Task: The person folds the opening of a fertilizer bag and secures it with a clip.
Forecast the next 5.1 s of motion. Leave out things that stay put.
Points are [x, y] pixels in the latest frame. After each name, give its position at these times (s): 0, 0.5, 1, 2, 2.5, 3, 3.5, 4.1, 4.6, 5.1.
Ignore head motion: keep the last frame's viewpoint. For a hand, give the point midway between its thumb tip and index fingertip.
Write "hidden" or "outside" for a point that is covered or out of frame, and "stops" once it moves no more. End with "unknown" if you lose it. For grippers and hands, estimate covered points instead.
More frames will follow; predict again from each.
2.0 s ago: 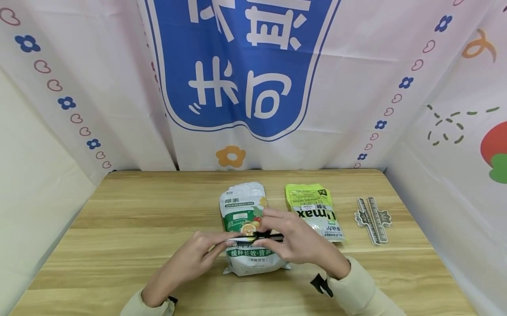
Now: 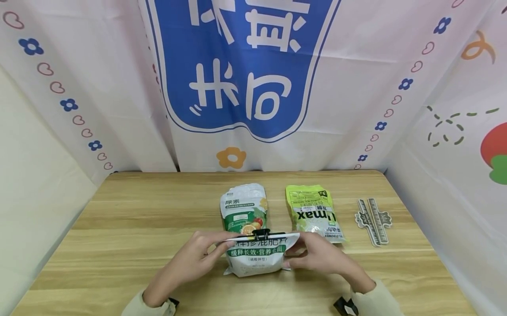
white fertilizer bag with green stripe: [257, 255] [257, 255] [257, 254] [252, 254] [245, 249] [229, 244] [214, 241] [200, 238] [188, 235] [182, 230]
black bag clip: [261, 235] [261, 235] [261, 234] [257, 229] [249, 223] [231, 212] [216, 206] [207, 202] [196, 200] [192, 198]
left hand: [231, 239] [231, 238] [231, 238] [226, 233] [219, 225] [201, 217] [189, 210] [180, 203] [170, 202] [166, 200]
right hand: [275, 256] [264, 261] [259, 262] [258, 259] [254, 263] [241, 261] [227, 257] [220, 253] [204, 250] [196, 242]

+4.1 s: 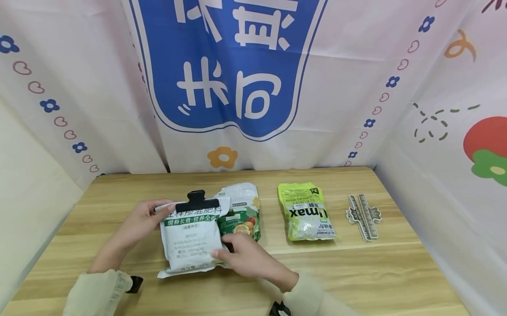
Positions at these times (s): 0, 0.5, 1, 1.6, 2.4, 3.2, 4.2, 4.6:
white fertilizer bag with green stripe: [191, 240] [179, 237] [173, 233] [167, 230] [165, 226] stops
black bag clip: [197, 203] [187, 202] [182, 199] [178, 199] stops
left hand: [170, 205] [160, 204] [156, 202] [151, 202] [151, 199] [151, 199] [159, 183] [178, 181]
right hand: [212, 255] [196, 252] [188, 244] [181, 242] [178, 237] [179, 236] [183, 222] [199, 213]

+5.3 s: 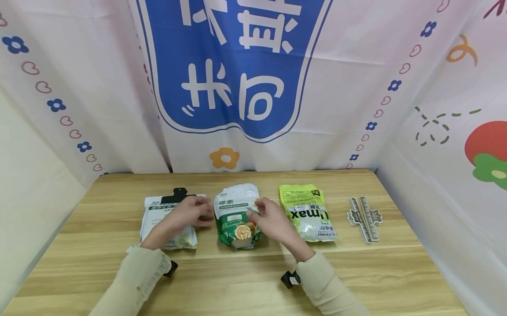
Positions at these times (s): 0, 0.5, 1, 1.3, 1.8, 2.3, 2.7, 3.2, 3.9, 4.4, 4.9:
green and white urea pouch: [238, 217] [240, 217] [240, 217] [240, 216] [240, 214] [242, 214] [245, 217] [248, 225] [248, 247] [244, 251] [244, 252]
left hand: [205, 203] [212, 207] [216, 213] [219, 213] [216, 205] [216, 205] [222, 208] [225, 220] [223, 241] [220, 248] [222, 243]
right hand: [244, 207] [246, 218] [241, 224] [241, 224] [242, 223] [246, 225] [251, 230] [251, 233] [249, 253] [246, 258] [249, 241]

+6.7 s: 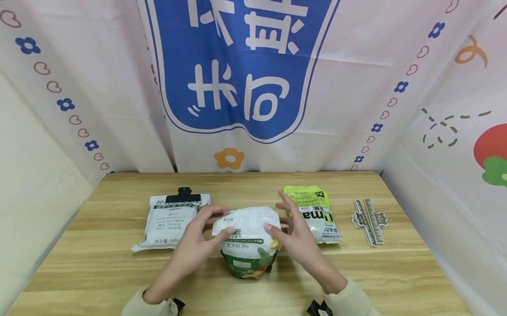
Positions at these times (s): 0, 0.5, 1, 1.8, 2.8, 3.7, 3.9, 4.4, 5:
green and white urea pouch: [248, 243] [249, 244] [249, 249] [249, 255] stops
left hand: [227, 219] [229, 231] [230, 237] [229, 241] stops
right hand: [261, 211] [255, 225] [252, 234] [254, 240] [257, 241] [256, 239] [260, 236] [279, 227] [309, 214]

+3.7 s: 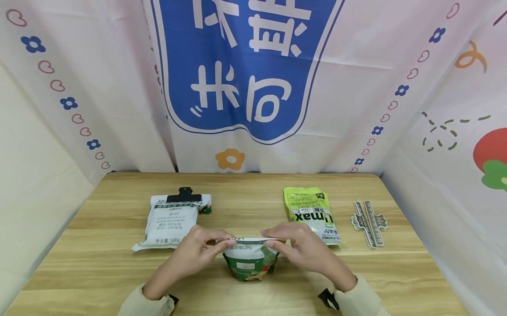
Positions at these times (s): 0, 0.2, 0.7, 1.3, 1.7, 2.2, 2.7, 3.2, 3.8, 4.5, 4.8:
silver metal bag clip: [376, 223] [376, 223] [376, 223] [376, 223] [376, 223] [376, 223] [376, 223] [376, 223] [375, 224] [378, 215] [363, 211]
right hand: [257, 239] [261, 237] [280, 227] [309, 215] [330, 208] [357, 200] [373, 209] [372, 221] [374, 224] [373, 208] [353, 204]

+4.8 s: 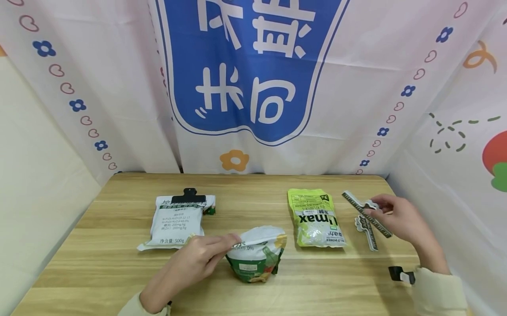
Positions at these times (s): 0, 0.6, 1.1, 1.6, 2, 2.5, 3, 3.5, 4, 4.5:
silver metal bag clip: [368, 212] [329, 209] [303, 222] [289, 228] [280, 232] [269, 234] [263, 237] [256, 240] stops
right hand: [358, 206] [321, 210] [296, 223] [281, 231] [272, 236] [262, 238] [257, 242] [250, 243] [243, 245] [244, 244]

